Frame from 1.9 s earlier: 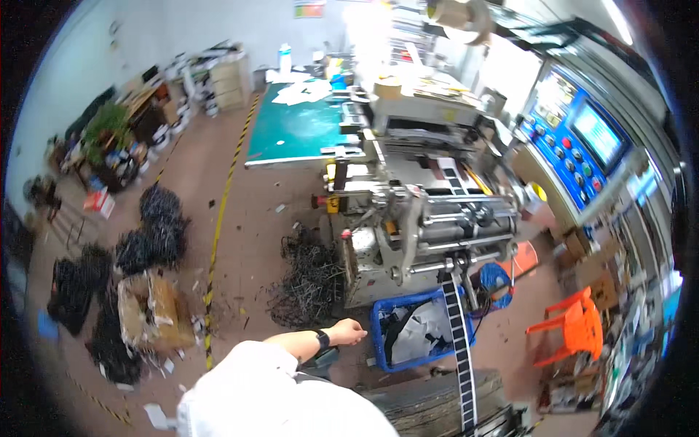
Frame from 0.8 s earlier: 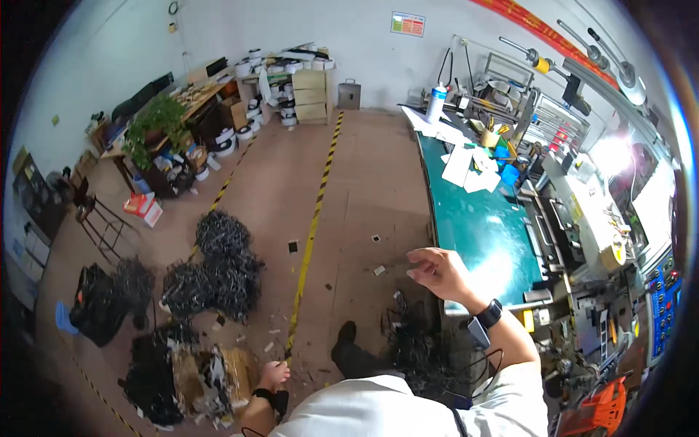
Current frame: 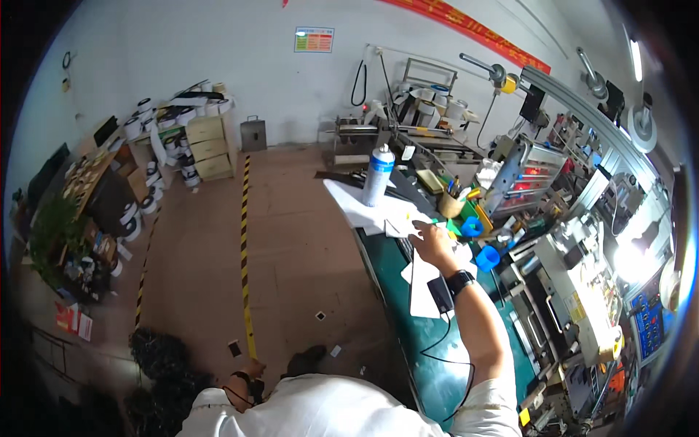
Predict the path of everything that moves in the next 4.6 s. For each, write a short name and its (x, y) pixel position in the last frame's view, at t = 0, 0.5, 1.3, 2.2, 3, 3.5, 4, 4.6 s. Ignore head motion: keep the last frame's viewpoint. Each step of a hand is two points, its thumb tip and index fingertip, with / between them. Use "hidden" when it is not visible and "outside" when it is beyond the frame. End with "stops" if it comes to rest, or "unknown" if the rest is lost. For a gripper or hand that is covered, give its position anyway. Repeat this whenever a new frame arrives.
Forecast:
large black scissors: hidden hidden (436, 426) hidden hidden hidden hidden (578, 398)
left hand: (262, 367)/(259, 371) (261, 325)/(259, 331) (364, 408)/(357, 411) unknown
right hand: (407, 237)/(411, 223) (390, 211)/(395, 206) outside unknown

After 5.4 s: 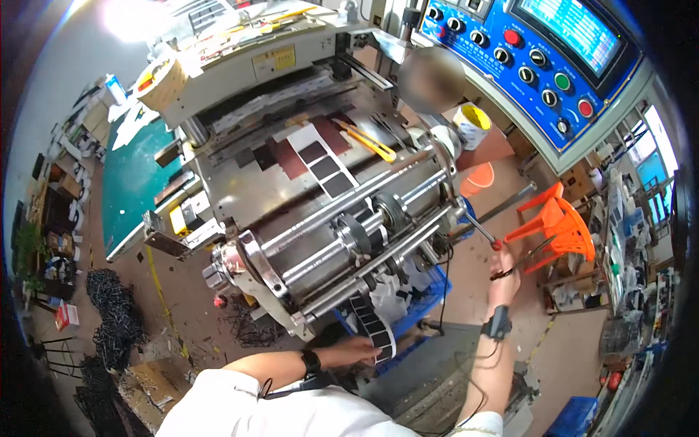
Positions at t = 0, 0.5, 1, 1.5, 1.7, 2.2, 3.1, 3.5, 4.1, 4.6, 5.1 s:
large black scissors: (522, 260) (423, 338) (434, 350) (432, 367) (441, 398) outside hidden outside outside outside (521, 433)
long white strip of black square labels: (372, 323) (381, 321) (391, 328) (394, 333) (402, 353) (381, 436) outside outside outside outside outside
left hand: (382, 352)/(377, 359) (349, 370)/(352, 367) (189, 288)/(200, 307) (167, 256)/(191, 275) (276, 309)/(283, 328) (354, 414)/(350, 408) outside outside outside outside outside
right hand: (505, 259)/(501, 261) (400, 360)/(408, 358) (410, 362)/(419, 361) (419, 390)/(422, 386) (424, 421)/(426, 418) outside outside outside outside outside outside

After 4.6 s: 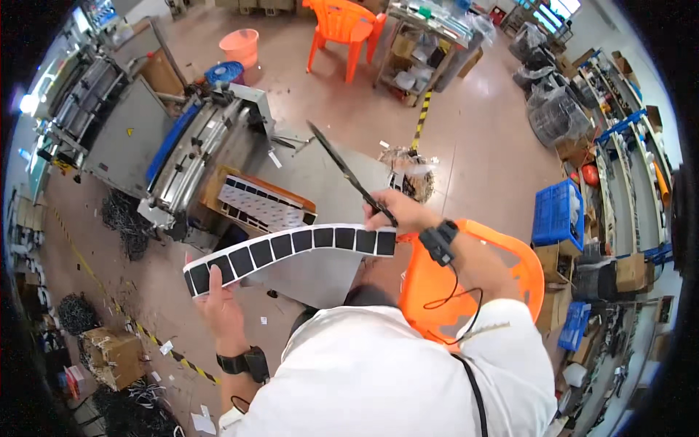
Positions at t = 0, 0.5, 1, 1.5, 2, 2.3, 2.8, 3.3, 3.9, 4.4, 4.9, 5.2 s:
large black scissors: (355, 182) (346, 172) (357, 175) (330, 175) (374, 169) (400, 220) (385, 217) (386, 218) (363, 177) (368, 184) (373, 186) (374, 187)
long white strip of black square labels: (286, 244) (332, 237) (343, 242) (333, 238) (334, 241) (329, 238) (329, 239) (328, 239) (336, 252) (343, 255) (349, 257) (351, 256)
short white strip of black square labels: hidden hidden hidden hidden hidden hidden hidden hidden hidden (275, 219) (264, 213) (309, 220)
left hand: (213, 271)/(195, 253) (289, 283)/(290, 277) (342, 256)/(349, 253) (366, 219)/(360, 212) (353, 213)/(350, 211) (349, 205)/(343, 203) (350, 204)/(346, 202) (350, 202)/(345, 201) (362, 208)/(370, 206) (299, 211)/(296, 207) (282, 222)/(278, 221) (299, 229)/(299, 226)
right hand: (367, 228)/(368, 218) (374, 193)/(372, 187) (384, 191)/(382, 184) (356, 193)/(353, 187) (382, 195)/(383, 190) (415, 239)/(414, 234) (397, 234)/(401, 234) (396, 234)/(401, 234) (368, 204)/(369, 202) (375, 209)/(377, 206) (380, 213)/(382, 209) (382, 214)/(384, 210)

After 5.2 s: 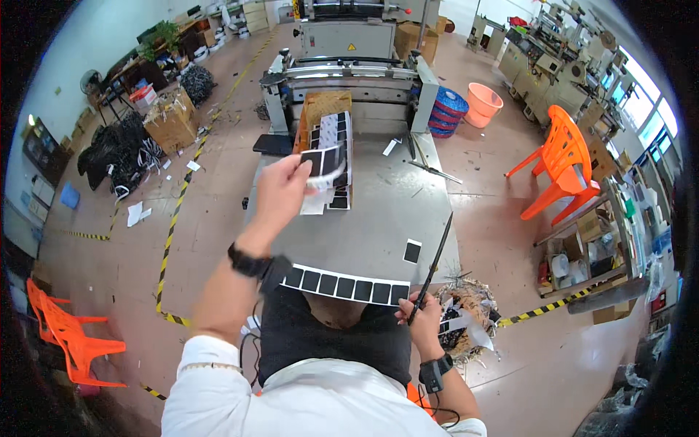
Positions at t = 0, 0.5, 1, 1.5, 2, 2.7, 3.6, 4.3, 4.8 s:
large black scissors: (433, 270) (428, 275) (423, 281) (422, 250) (451, 283) (419, 341) (425, 336) (439, 328) (443, 287)
long white strip of black square labels: (328, 284) (322, 288) (320, 287) (325, 277) (343, 255) (351, 274) (346, 274) (344, 274) (331, 290)
short white strip of black square labels: (327, 166) (409, 212) (383, 250) (413, 248) (413, 248) (415, 262) (403, 261) (396, 262) (392, 261)
left hand: (313, 167)/(319, 169) (376, 221)/(387, 204) (327, 241)/(328, 243) (375, 316)/(383, 308) (416, 258)/(417, 243) (418, 289)/(425, 274) (418, 289)/(424, 269) (416, 286)/(421, 268) (393, 300)/(405, 306)
right hand: (403, 300)/(409, 301) (397, 304)/(403, 304) (395, 305)/(401, 306) (387, 282)/(395, 281) (428, 313)/(432, 313) (400, 370)/(398, 370) (406, 354)/(407, 357) (412, 351)/(413, 354) (412, 310)/(414, 309)

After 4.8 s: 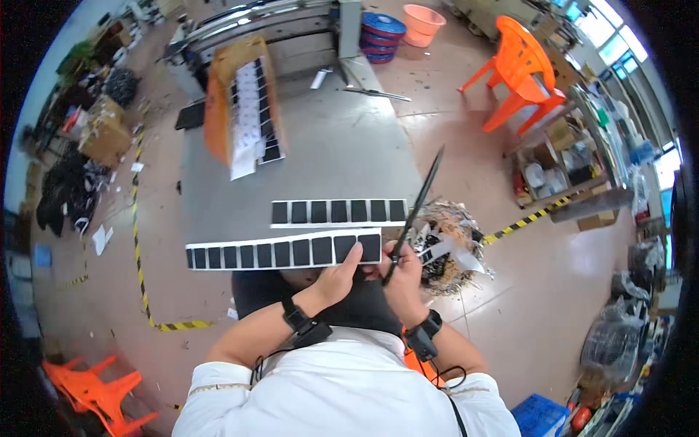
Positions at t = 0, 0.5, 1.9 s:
large black scissors: (411, 220) (416, 188) (379, 260)
long white strip of black square labels: (286, 253) (278, 248) (258, 198)
left hand: (356, 247)/(373, 249) (321, 239)/(343, 230) (272, 199)/(275, 201)
right hand: (381, 253)/(383, 251) (377, 238)/(385, 237) (384, 294)/(395, 289)

